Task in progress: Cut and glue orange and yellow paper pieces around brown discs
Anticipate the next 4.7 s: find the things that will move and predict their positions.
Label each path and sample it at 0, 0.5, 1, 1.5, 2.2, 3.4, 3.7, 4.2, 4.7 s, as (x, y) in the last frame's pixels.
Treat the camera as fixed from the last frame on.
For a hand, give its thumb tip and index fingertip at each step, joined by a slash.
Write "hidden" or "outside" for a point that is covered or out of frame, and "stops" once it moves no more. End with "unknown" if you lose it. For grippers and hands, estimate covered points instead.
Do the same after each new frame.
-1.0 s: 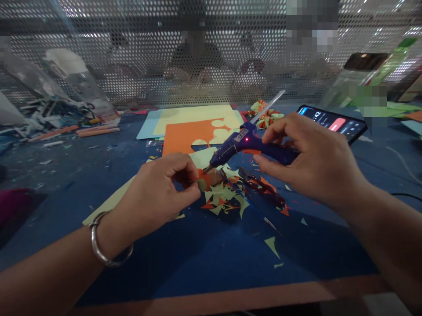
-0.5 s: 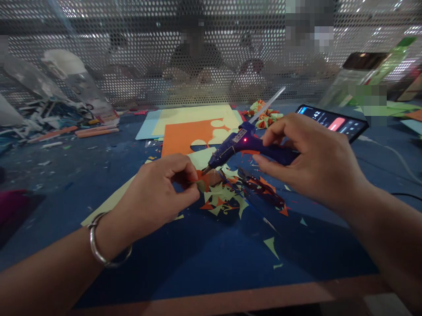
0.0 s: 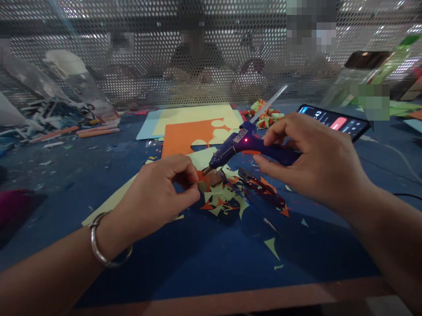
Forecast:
blue hot glue gun: (244, 140) (244, 140) (245, 140) (245, 142) (251, 147) (254, 151) stops
small orange and yellow paper piece: (201, 183) (201, 182) (202, 182) (203, 178) (210, 175) (213, 185) (214, 182) (217, 182) (218, 181)
left hand: (194, 188)/(193, 187) (194, 186)/(193, 187) (194, 188)/(191, 189) (198, 183)/(195, 175) (203, 178)/(199, 165) (216, 188)/(205, 180) (219, 188)/(205, 180) (220, 189)/(204, 179) (219, 185)/(210, 170)
right hand: (261, 157)/(265, 149) (265, 156)/(270, 150) (264, 156)/(270, 149) (260, 155)/(268, 147) (262, 152)/(272, 148) (223, 197)/(218, 193) (224, 197)/(220, 192) (224, 195)/(221, 193) (221, 194)/(221, 193)

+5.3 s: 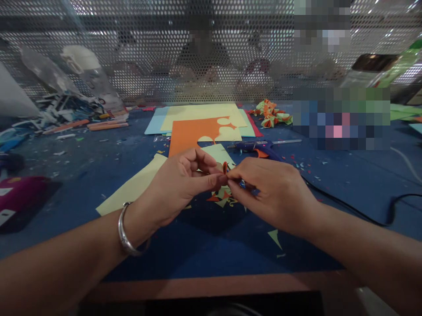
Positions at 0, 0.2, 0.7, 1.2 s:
left hand: (232, 179)/(214, 168) (229, 175)/(213, 167) (229, 171)/(214, 169) (236, 169)/(220, 163)
right hand: (231, 181)/(230, 185) (231, 180)/(232, 185) (232, 180)/(232, 185) (238, 175)/(238, 182)

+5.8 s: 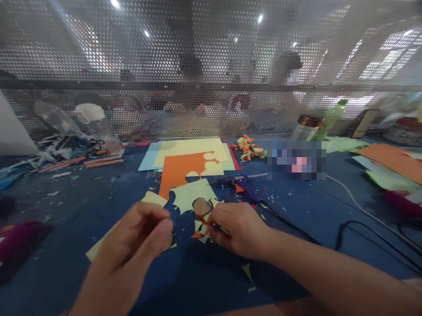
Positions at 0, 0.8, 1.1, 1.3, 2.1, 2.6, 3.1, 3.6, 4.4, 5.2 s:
small orange and yellow paper piece: (204, 219) (207, 208) (207, 208) (207, 208) (204, 208) (204, 208) (205, 212) stops
left hand: (172, 215)/(172, 215) (205, 206)/(198, 206) (207, 207)/(199, 207) (208, 208)/(198, 207) (207, 211)/(195, 202) (206, 214)/(195, 201) (207, 217)/(196, 203) (209, 217)/(197, 204) (209, 218)/(205, 202) (209, 217)/(206, 213)
right hand: (211, 225)/(213, 230) (213, 216)/(215, 223) (213, 217)/(216, 224) (213, 218)/(216, 225) (210, 215)/(212, 217) (210, 214)/(211, 219) (210, 214)/(211, 219) (210, 214)/(212, 220) (209, 212)/(212, 219) (211, 217)/(213, 224)

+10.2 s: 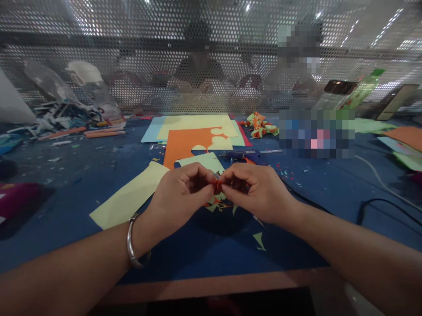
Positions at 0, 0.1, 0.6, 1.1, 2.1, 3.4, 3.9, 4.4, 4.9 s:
small orange and yellow paper piece: (218, 185) (217, 185) (217, 185) (214, 182) (214, 182) (213, 203) (213, 208) (220, 180) (221, 179)
left hand: (216, 188)/(214, 185) (216, 188)/(214, 185) (217, 188)/(214, 185) (216, 177)/(213, 176) (216, 182)/(212, 181) (216, 191)/(215, 198) (218, 186)/(221, 191) (207, 173)/(207, 170) (211, 182)/(216, 179)
right hand: (223, 187)/(220, 190) (223, 188)/(221, 191) (225, 187)/(222, 190) (224, 183)/(221, 187) (225, 186)/(220, 188) (221, 207)/(209, 200) (220, 210)/(211, 207) (225, 184)/(223, 180) (223, 184)/(222, 178)

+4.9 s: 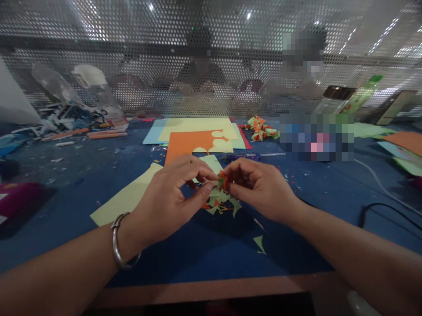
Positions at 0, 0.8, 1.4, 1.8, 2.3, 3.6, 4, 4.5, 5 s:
left hand: (212, 184)/(217, 181) (219, 189)/(214, 187) (217, 187)/(214, 189) (213, 185)/(215, 187) (213, 187)/(213, 184) (210, 188)/(208, 186) stops
right hand: (224, 186)/(223, 181) (225, 188)/(223, 184) (223, 190)/(223, 186) (223, 189)/(221, 187) (223, 189)/(220, 186) (223, 187)/(215, 183) (222, 187)/(213, 186) (222, 188)/(217, 190) (221, 187)/(214, 190)

